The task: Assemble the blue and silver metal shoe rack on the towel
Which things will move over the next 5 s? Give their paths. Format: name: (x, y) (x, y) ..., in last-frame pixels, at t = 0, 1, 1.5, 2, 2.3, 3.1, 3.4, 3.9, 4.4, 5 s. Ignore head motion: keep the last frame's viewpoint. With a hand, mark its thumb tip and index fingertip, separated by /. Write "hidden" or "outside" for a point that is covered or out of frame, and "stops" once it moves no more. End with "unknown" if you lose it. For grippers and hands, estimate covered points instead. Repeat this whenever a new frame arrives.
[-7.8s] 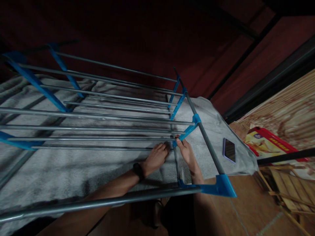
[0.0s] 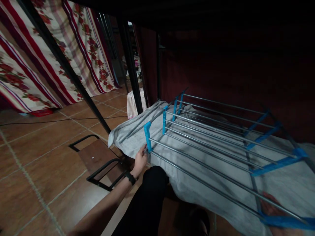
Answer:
silver metal rod: hidden (143, 129) (151, 134) (164, 142) (215, 164) (221, 208) (215, 203) (208, 194) (206, 191) (206, 187)
left hand: (144, 153)/(147, 144) (131, 148)/(133, 145) unknown

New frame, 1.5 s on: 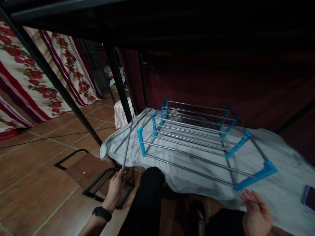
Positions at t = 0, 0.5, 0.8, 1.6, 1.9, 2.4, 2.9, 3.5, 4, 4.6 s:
silver metal rod: (144, 138) (156, 142) (195, 151) (205, 184) (201, 182) (196, 178) (194, 175) (194, 173) (202, 180) (212, 174)
right hand: (248, 199)/(251, 194) (200, 190)/(195, 183) (192, 170)/(190, 160) (209, 192)/(205, 182) (203, 187)/(199, 179) (196, 181)/(193, 174) (196, 178)/(193, 175) (195, 176)/(192, 173) (207, 186)/(202, 181) (218, 183)/(215, 175)

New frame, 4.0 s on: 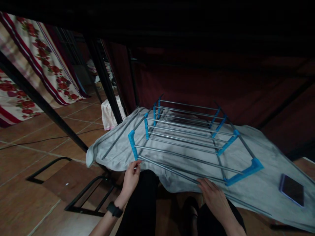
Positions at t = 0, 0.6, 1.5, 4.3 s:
silver metal rod: (196, 182) (206, 175) (186, 179) (215, 160)
silver metal rod: (116, 141) (116, 141) (116, 139) (152, 155)
left hand: (140, 166)/(141, 163) (140, 165)/(140, 162) (111, 152)/(111, 151) (141, 161)/(145, 157)
right hand: (201, 187)/(196, 182) (212, 185)/(209, 176) (202, 193)/(200, 188) (225, 159)/(222, 159)

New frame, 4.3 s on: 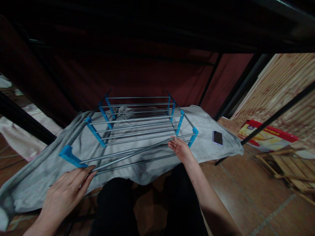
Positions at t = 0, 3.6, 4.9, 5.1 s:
blue and silver shoe rack: (140, 128) (138, 132) (129, 131) (128, 132)
silver metal rod: (101, 166) (134, 147) stops
left hand: (88, 179)/(95, 171) (63, 155)/(77, 148) (77, 160)/(74, 151) (75, 161)/(70, 151)
right hand: (174, 138)/(174, 138) (78, 165)/(77, 163) (77, 162)/(79, 163) (77, 161)/(77, 161)

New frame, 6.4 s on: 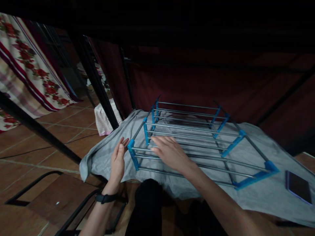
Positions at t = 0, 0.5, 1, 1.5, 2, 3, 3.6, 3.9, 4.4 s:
blue and silver shoe rack: (187, 139) (189, 139) (193, 138) (195, 140) (199, 142) (195, 144) (193, 142) (190, 137) (192, 137)
silver metal rod: (229, 163) (229, 163) (229, 163) (229, 163) (229, 163) (241, 166) (237, 165) (230, 160) (234, 161)
silver metal rod: (160, 151) (160, 151) (160, 151) (160, 151) (160, 151) (167, 151) (164, 151) (158, 150) (156, 150)
left hand: (123, 145)/(124, 138) (130, 135)/(136, 134) (135, 135)/(137, 137) (136, 136)/(137, 133) (132, 135)/(132, 131) (177, 158)/(177, 150) (176, 155)/(172, 156) (175, 154)/(172, 153) (174, 153)/(171, 153)
right hand: (152, 149)/(151, 139) (272, 157)/(263, 156) (265, 155)/(256, 156) (266, 156)/(257, 154) (274, 161)/(280, 151) (219, 160)/(226, 160) (220, 160)/(226, 162) (219, 159)/(224, 160) (221, 159)/(225, 163)

